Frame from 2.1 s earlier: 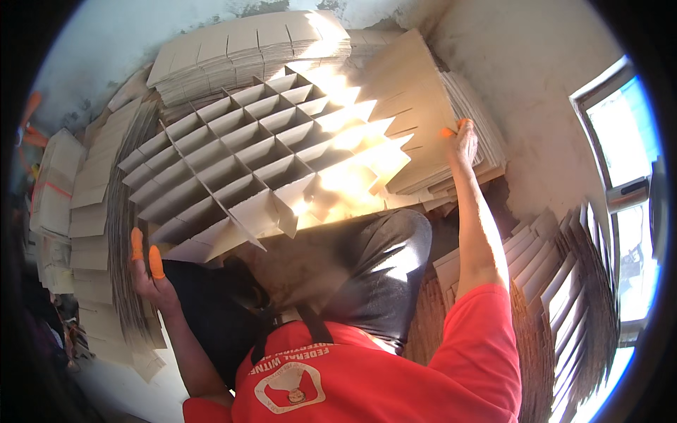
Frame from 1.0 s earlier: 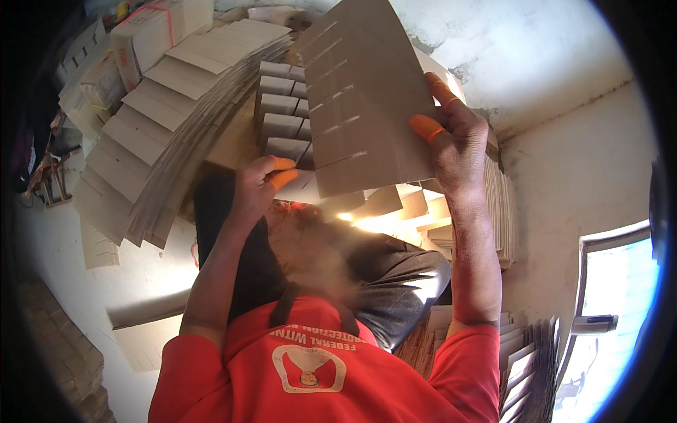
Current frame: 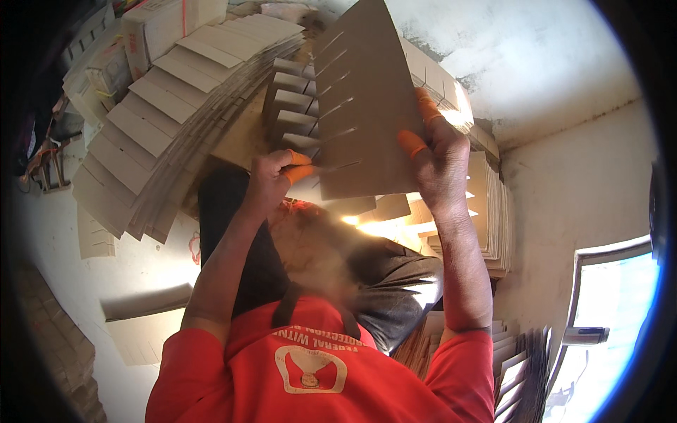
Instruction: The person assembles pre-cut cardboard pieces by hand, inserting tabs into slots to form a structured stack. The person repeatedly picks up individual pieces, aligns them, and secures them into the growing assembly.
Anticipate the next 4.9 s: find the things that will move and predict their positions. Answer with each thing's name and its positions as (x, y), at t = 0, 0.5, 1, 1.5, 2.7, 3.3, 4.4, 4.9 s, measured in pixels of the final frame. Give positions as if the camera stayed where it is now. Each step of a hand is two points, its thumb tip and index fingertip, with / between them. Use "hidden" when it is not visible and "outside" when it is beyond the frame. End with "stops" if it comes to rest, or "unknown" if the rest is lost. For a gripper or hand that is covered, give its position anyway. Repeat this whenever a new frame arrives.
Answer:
cardboard divider grid: (296, 127) (298, 124) (299, 119) (392, 129) (369, 139) (357, 153) (440, 146) outside
short slotted cardboard sheet: (365, 111) (359, 111) (363, 111) (338, 108) (318, 110) hidden hidden hidden
left hand: (307, 171)/(307, 161) (307, 170)/(310, 161) (312, 170)/(312, 162) (315, 168)/(316, 158) (308, 160)/(311, 145) (328, 166)/(363, 116) (401, 113)/(408, 95) outside
right hand: (407, 137)/(417, 93) (399, 136)/(408, 96) (405, 140)/(422, 98) (361, 144)/(359, 95) (320, 185)/(319, 154) (398, 193)/(404, 192) (501, 213)/(518, 200) (468, 184)/(457, 179)

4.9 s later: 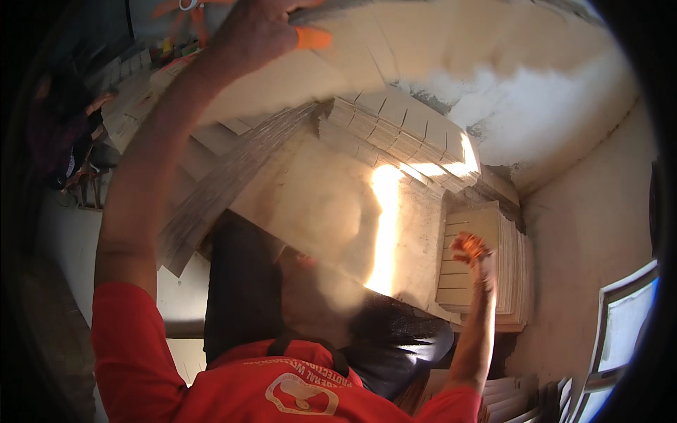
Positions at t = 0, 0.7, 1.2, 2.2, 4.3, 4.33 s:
cardboard divider grid: (413, 42) (305, 125) stops
short slotted cardboard sheet: (469, 249) (469, 249) (469, 249) (538, 207) (522, 204) (523, 205)
long slotted cardboard sheet: (404, 116) (404, 116) (404, 116) (404, 116) (393, 147) (393, 149)
left hand: (307, 35)/(308, 14) (219, 159)/(221, 148) (208, 156)/(211, 135) (405, 157)/(416, 140) (434, 192)/(439, 188) (435, 194)/(442, 189)
right hand: (473, 239)/(463, 234) (454, 298)/(458, 292) (483, 271)/(497, 262) (504, 247)/(507, 248) (496, 228)/(496, 234) (496, 228)/(496, 234)

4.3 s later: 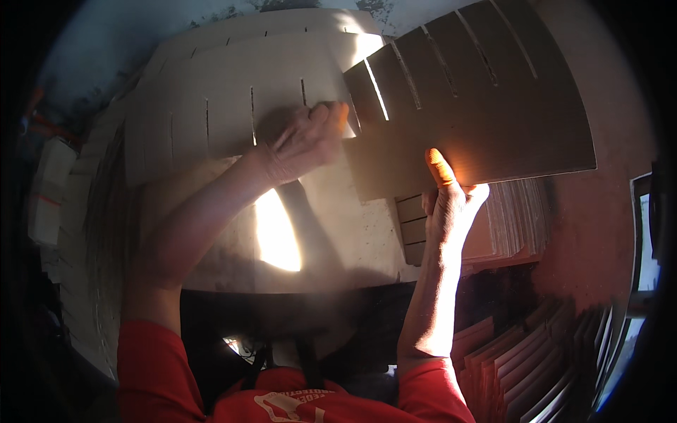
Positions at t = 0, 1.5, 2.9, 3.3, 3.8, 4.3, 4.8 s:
short slotted cardboard sheet: (465, 106) (445, 120) (432, 124) (433, 124) (443, 124) (442, 118) (426, 118)
long slotted cardboard sheet: (238, 103) (271, 189) (290, 193) hidden hidden hidden hidden
long slotted cardboard sheet: (254, 23) (238, 69) (307, 179) (305, 192) (300, 215) (295, 225) hidden
long slotted cardboard sheet: hidden hidden (251, 54) (245, 57) (253, 105) (244, 125) (278, 188)
left hand: (314, 131)/(320, 120) (310, 73)/(328, 55) (322, 63)/(325, 62) (322, 66)/(335, 54) (332, 123)/(337, 119) (324, 132)/(329, 128) (377, 201)/(371, 173)
right hand: (435, 151)/(441, 157) (412, 163)/(416, 180) (398, 170)/(402, 178) (398, 171)/(404, 176) (400, 173)/(404, 183) (413, 170)/(419, 173) (402, 177)/(406, 172)

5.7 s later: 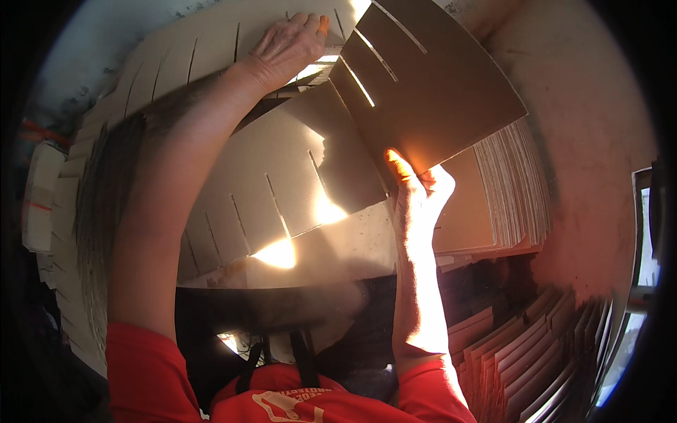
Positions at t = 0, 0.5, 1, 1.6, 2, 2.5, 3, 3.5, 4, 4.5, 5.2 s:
short slotted cardboard sheet: (418, 93) (416, 93) (410, 110) (412, 108) (404, 105) (403, 106) (401, 105) (410, 104) (421, 109) (411, 105) (407, 101)
long slotted cardboard sheet: (270, 174) (269, 198) hidden hidden hidden hidden hidden hidden hidden hidden hidden
long slotted cardboard sheet: (217, 53) (227, 95) (255, 185) (286, 174) (275, 174) (282, 180) (275, 196) (275, 232) hidden hidden hidden
long slotted cardboard sheet: hidden (240, 17) (240, 17) (223, 46) (219, 51) (215, 78) (220, 85) (246, 131) (262, 142) (281, 167) (290, 165)
left hand: (303, 38)/(315, 27) (314, 103)/(317, 97) (362, 200)/(361, 166) (307, 36)/(295, 35) (299, 40)/(315, 22) (295, 53)/(308, 43) (311, 84)/(313, 85) (336, 127)/(341, 117) (346, 173)/(354, 159) (319, 43)/(309, 18) (299, 17)/(308, 3)
right hand: (389, 156)/(404, 174) (387, 153)/(393, 161) (407, 151)/(411, 143) (404, 152)/(409, 150) (401, 150)/(405, 151) (398, 152)/(405, 147) (397, 149)/(400, 142) (424, 150)/(428, 150) (425, 150)/(430, 151) (419, 152)/(425, 146) (417, 151)/(418, 160)

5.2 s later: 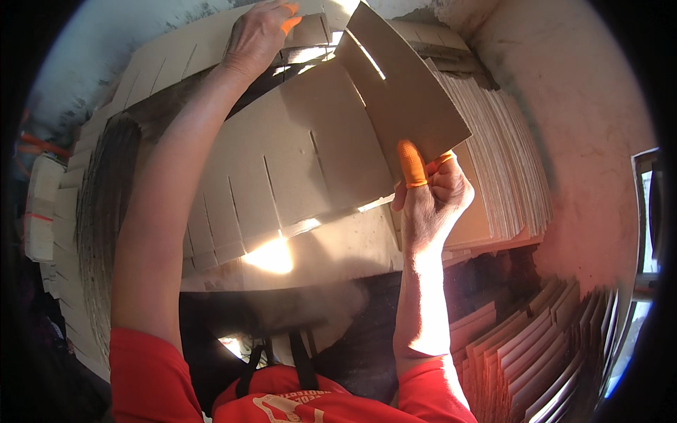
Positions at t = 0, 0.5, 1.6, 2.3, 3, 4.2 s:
short slotted cardboard sheet: (394, 97) (390, 98) (374, 178) (323, 170) (368, 156) (364, 160)
long slotted cardboard sheet: hidden hidden (261, 275) (225, 262) (239, 243) (244, 243)
long slotted cardboard sheet: hidden hidden (188, 355) (153, 316) (161, 310) (164, 318)
long slotted cardboard sheet: hidden hidden (232, 284) (183, 245) (205, 222) (185, 214)
long slotted cardboard sheet: hidden hidden (226, 268) (172, 228) (198, 200) (176, 194)
long slotted cardboard sheet: (275, 164) (275, 169) (216, 244) (160, 215) (188, 181) (166, 178)
long slotted cardboard sheet: (212, 48) (218, 70) (127, 289) (95, 274) (131, 216) (115, 226)
short slotted cardboard sheet: (474, 217) (474, 217) (474, 217) (474, 217) (474, 217) (430, 166)
left hand: (287, 20)/(295, 6) (294, 50)/(319, 29) (214, 279)/(191, 227) (147, 284)/(96, 262) (98, 245)/(108, 218) (99, 282)/(99, 261)
right hand: (406, 146)/(408, 155) (400, 149)/(406, 164) (399, 123)/(400, 67) (281, 264)/(293, 230) (413, 249)/(398, 220) (478, 181)/(489, 175)

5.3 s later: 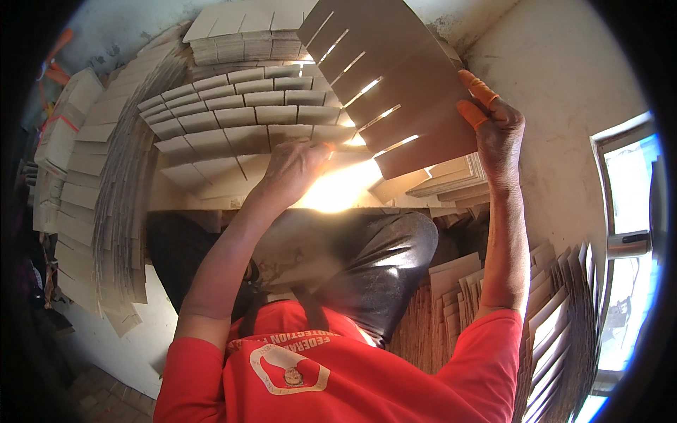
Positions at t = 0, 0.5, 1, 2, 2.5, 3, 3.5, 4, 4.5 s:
long slotted cardboard sheet: (249, 169) (251, 170) (269, 171) stops
long slotted cardboard sheet: (252, 100) (252, 100) (232, 105) (270, 111) stops
long slotted cardboard sheet: (248, 75) (248, 75) (248, 75) (221, 81) (220, 82) (219, 81) (219, 81) (216, 84) (280, 68)
short slotted cardboard sheet: (391, 85) (378, 92) (370, 92) (366, 87) (363, 89) (348, 99) (330, 88) (333, 104) (343, 116)
left hand: (325, 163)/(326, 148) (323, 160)/(328, 151) (308, 100)/(302, 86) (272, 76)/(274, 67) (272, 75)/(276, 66) (273, 72)/(277, 64) (273, 73)/(270, 69) (272, 74)/(279, 62) (231, 113)/(236, 79)
right hand: (463, 105)/(465, 74) (439, 116)/(440, 88) (441, 126)/(443, 98) (446, 137)/(451, 107) (439, 128)/(437, 98) (397, 148)/(397, 111) (399, 160)/(385, 109) (381, 144)/(367, 122) (455, 139)/(465, 131)

